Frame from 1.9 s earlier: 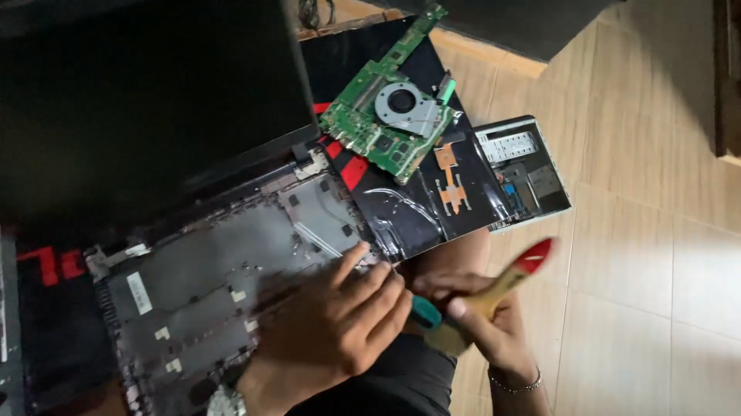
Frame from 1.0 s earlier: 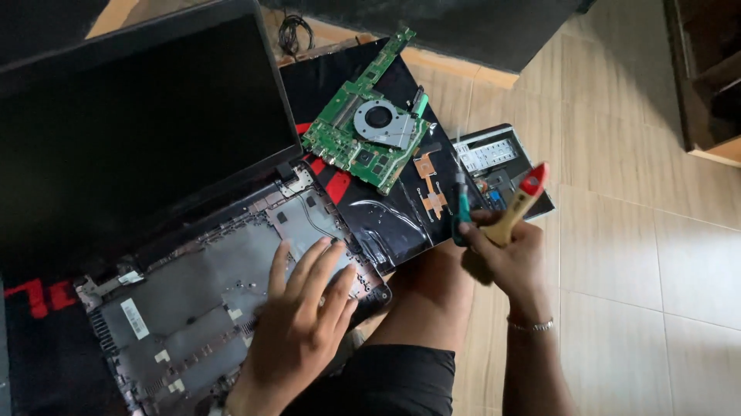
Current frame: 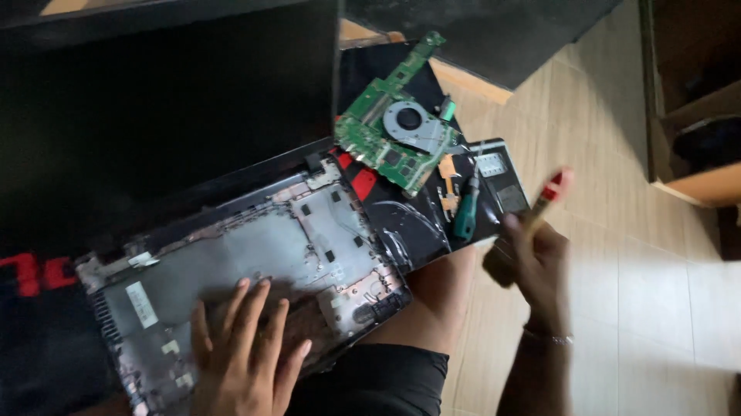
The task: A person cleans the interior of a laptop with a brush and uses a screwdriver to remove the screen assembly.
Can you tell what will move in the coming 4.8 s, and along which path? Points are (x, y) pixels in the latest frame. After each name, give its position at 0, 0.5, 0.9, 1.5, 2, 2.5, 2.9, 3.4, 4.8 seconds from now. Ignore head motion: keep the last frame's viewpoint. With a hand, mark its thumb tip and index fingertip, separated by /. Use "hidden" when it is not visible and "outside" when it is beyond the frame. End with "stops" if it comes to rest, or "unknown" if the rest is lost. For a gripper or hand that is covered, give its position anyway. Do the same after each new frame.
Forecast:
wooden paintbrush with red tip: (527, 229) (396, 277) (206, 310) (117, 353) (222, 383) (285, 403) (282, 316) (299, 284) (147, 243)
open disassembled laptop: (218, 238) (215, 244) (189, 252) (150, 256) (176, 257) (193, 252) (198, 245) (188, 248) (177, 274)
left hand: (311, 344)/(286, 307) (228, 385)/(146, 331) outside/(88, 344) outside/(52, 355) outside/(93, 340) outside/(99, 337) outside/(102, 337) outside/(130, 339) outside/(138, 351)
right hand: (509, 217)/(518, 247) (359, 294)/(355, 272) (185, 336)/(159, 311) (85, 400)/(91, 377) (193, 404)/(170, 378) (253, 345)/(243, 336) (264, 334)/(229, 332) (262, 287)/(263, 260) (130, 256)/(124, 243)

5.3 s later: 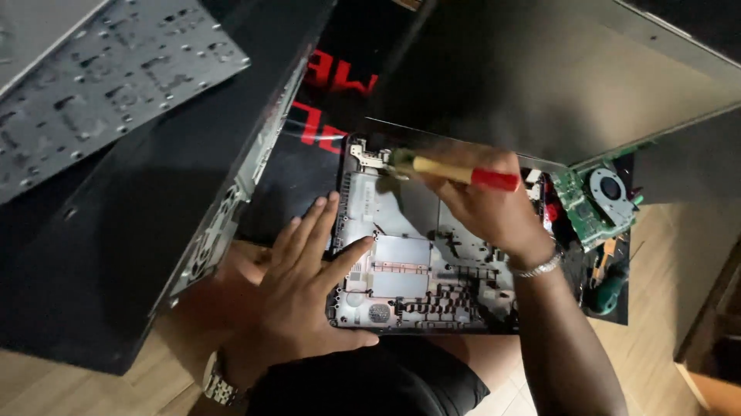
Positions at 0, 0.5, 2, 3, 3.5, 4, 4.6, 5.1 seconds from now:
wooden paintbrush with red tip: (449, 172) (506, 168) (578, 242) (554, 353) (560, 343) (593, 333) (606, 323) (585, 354)
open disassembled laptop: (438, 196) (445, 192) (450, 191) (414, 193) (421, 194) (439, 188) (438, 186) (432, 191)
left hand: (381, 339)/(377, 239) (379, 342)/(378, 240) (381, 337)/(377, 240) (326, 261)/(333, 238) (333, 273)/(344, 237) (375, 339)/(373, 239) (378, 337)/(373, 239) (369, 338)/(365, 241)
right hand: (421, 176)/(423, 162) (478, 175)/(483, 162) (547, 259)/(544, 243) (557, 352)/(541, 324) (526, 343)/(530, 321) (561, 344)/(552, 332) (558, 326)/(564, 309) (551, 343)/(562, 322)

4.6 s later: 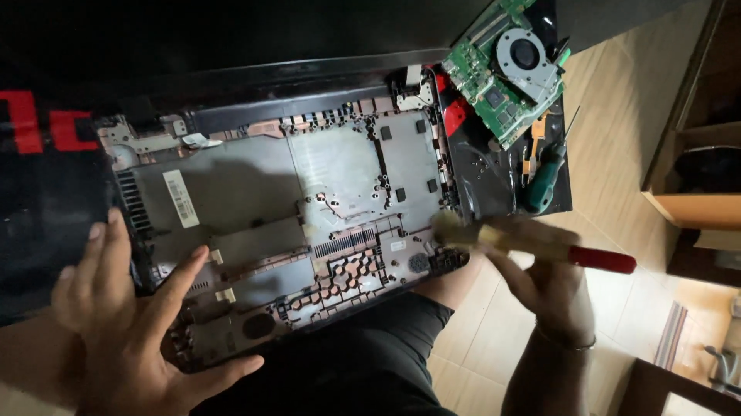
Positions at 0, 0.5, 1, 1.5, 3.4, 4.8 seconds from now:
wooden paintbrush with red tip: (530, 245) (514, 285) (531, 244) (522, 234) (382, 205) (369, 330)
open disassembled laptop: (278, 143) (280, 149) (279, 146) (280, 147) (275, 154) (262, 159)
left hand: (258, 364)/(203, 253) (256, 362)/(203, 253) (257, 365)/(203, 256) (258, 368)/(206, 259) (249, 372)/(197, 259) (243, 382)/(187, 264)
right hand: (478, 263)/(481, 242) (477, 281)/(485, 255) (478, 266)/(480, 241) (470, 258)/(494, 232) (370, 194)/(387, 155) (337, 309)/(324, 284)

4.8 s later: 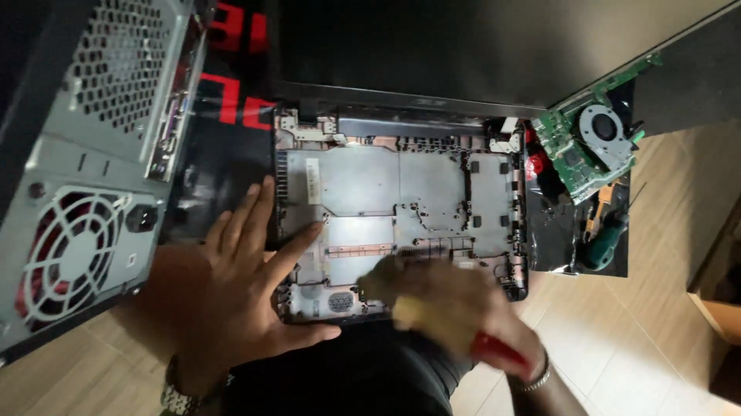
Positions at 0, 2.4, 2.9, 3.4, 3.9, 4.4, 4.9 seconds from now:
wooden paintbrush with red tip: (440, 324) (484, 284) (532, 279) (553, 272) (549, 237) (564, 179) (481, 143)
left hand: (338, 335)/(321, 227) (342, 334)/(294, 205) stops
right hand: (413, 301)/(408, 275) (456, 306)/(475, 313) (503, 300)/(516, 263) (519, 294)/(515, 266) (515, 244)/(511, 235) (516, 197)/(512, 190) (454, 145)/(466, 123)

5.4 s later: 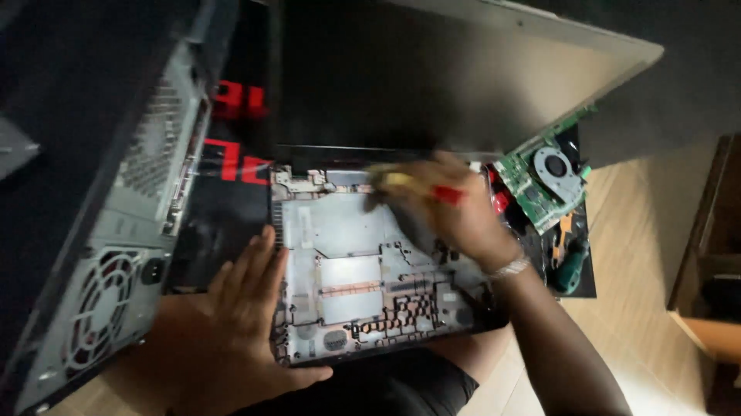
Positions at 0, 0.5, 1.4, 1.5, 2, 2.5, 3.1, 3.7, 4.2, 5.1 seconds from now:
wooden paintbrush with red tip: (412, 186) (404, 188) (532, 190) (535, 186) (433, 196) (286, 192) (420, 288) (213, 247) (226, 238) (377, 227)
open disassembled laptop: (382, 201) (378, 206) (383, 200) (382, 201) (384, 205) (380, 215) (385, 211) (380, 217) (391, 214) (402, 211)
left hand: (330, 378)/(287, 251) (326, 375)/(281, 250) (332, 373)/(284, 248) (333, 370)/(284, 247) (336, 375)/(282, 253) (336, 378)/(280, 259) (337, 375)/(286, 262) (337, 369)/(314, 318) (341, 365)/(317, 320) (310, 226)/(289, 191)
right hand: (402, 190)/(396, 177) (382, 198)/(377, 180) (502, 198)/(497, 197) (502, 201)/(498, 200) (408, 206)/(405, 190) (281, 219)/(280, 206) (392, 291)/(373, 268) (233, 238)/(227, 234) (255, 204)/(233, 185) (395, 330)/(378, 305)

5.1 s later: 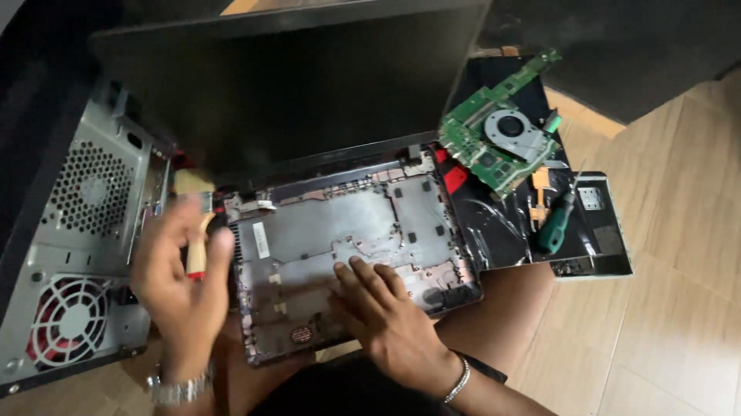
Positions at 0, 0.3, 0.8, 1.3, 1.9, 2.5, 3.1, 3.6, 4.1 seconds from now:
open disassembled laptop: (336, 206) (340, 207) (334, 225) (329, 226) (320, 226) (322, 227) (327, 231) (339, 222) (345, 219)
left hand: (223, 231)/(199, 206) (198, 155)/(186, 149) (164, 171)/(175, 190) (205, 205)/(168, 182) (280, 252)/(211, 205) (268, 250)/(219, 207) (321, 101)/(285, 56) (337, 189)/(300, 123) (317, 134)/(282, 62)
right hand: (349, 317)/(328, 296) (352, 329)/(335, 296) (351, 356)/(337, 320) (419, 350)/(420, 322) (527, 241)/(553, 219) (353, 369)/(360, 316) (352, 372)/(355, 321) stops

